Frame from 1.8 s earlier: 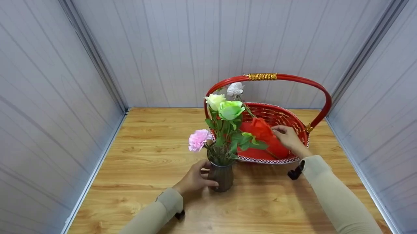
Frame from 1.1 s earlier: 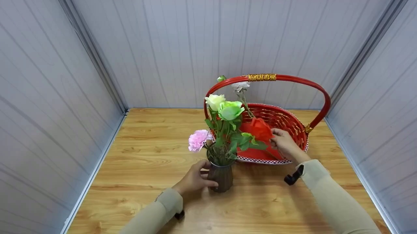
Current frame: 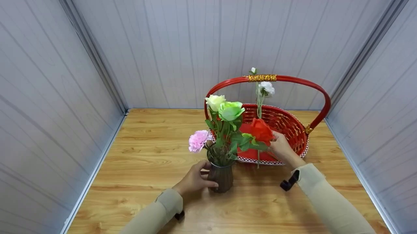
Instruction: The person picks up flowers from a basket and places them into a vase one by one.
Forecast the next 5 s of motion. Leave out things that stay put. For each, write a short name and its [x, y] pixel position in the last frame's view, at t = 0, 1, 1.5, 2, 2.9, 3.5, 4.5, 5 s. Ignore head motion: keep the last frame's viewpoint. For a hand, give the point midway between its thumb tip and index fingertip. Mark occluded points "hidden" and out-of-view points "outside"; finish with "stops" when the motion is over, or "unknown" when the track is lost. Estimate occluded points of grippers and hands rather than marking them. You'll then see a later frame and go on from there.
white flower stem with bud: [265, 90] [273, 102] [282, 107] [291, 112] [304, 118] [306, 117] [307, 115] [314, 122]
right hand: [257, 135] [251, 145] [250, 147] [249, 153] [248, 159] [247, 160] [253, 147] [259, 149]

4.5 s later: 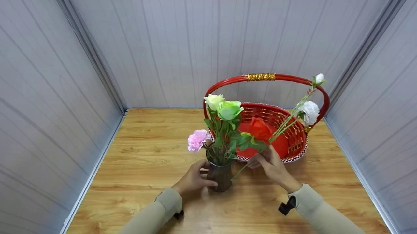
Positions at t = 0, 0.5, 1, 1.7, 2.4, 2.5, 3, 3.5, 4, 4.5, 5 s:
white flower stem with bud: [306, 114] [313, 120] [328, 122] [345, 121] [303, 100] [299, 99] [257, 97] [236, 125] [239, 139] [244, 135] [244, 135]
right hand: [252, 146] [258, 148] [265, 150] [261, 142] [240, 140] [238, 140] [223, 145] [221, 147] [226, 152] [235, 163] [246, 162]

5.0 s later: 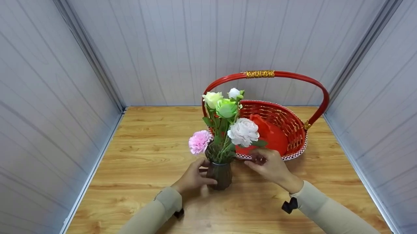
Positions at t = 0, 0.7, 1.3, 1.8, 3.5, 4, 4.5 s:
right hand: [246, 160] [258, 152] [257, 144] [255, 141] [258, 134] [264, 131] [265, 132]

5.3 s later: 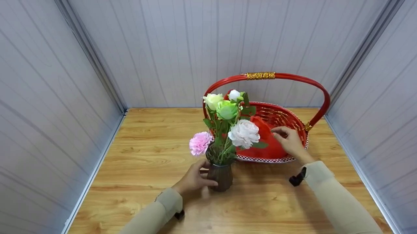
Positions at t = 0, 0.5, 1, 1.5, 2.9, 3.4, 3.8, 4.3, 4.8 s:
red rose with leafy stem: [228, 96] [242, 87] [255, 80] [270, 86] [306, 96] [316, 94] [327, 90] [341, 93] [321, 100]
right hand: [270, 131] [269, 130] [266, 133] [261, 136] [258, 145] [262, 147] [262, 149] [255, 150] [241, 149]

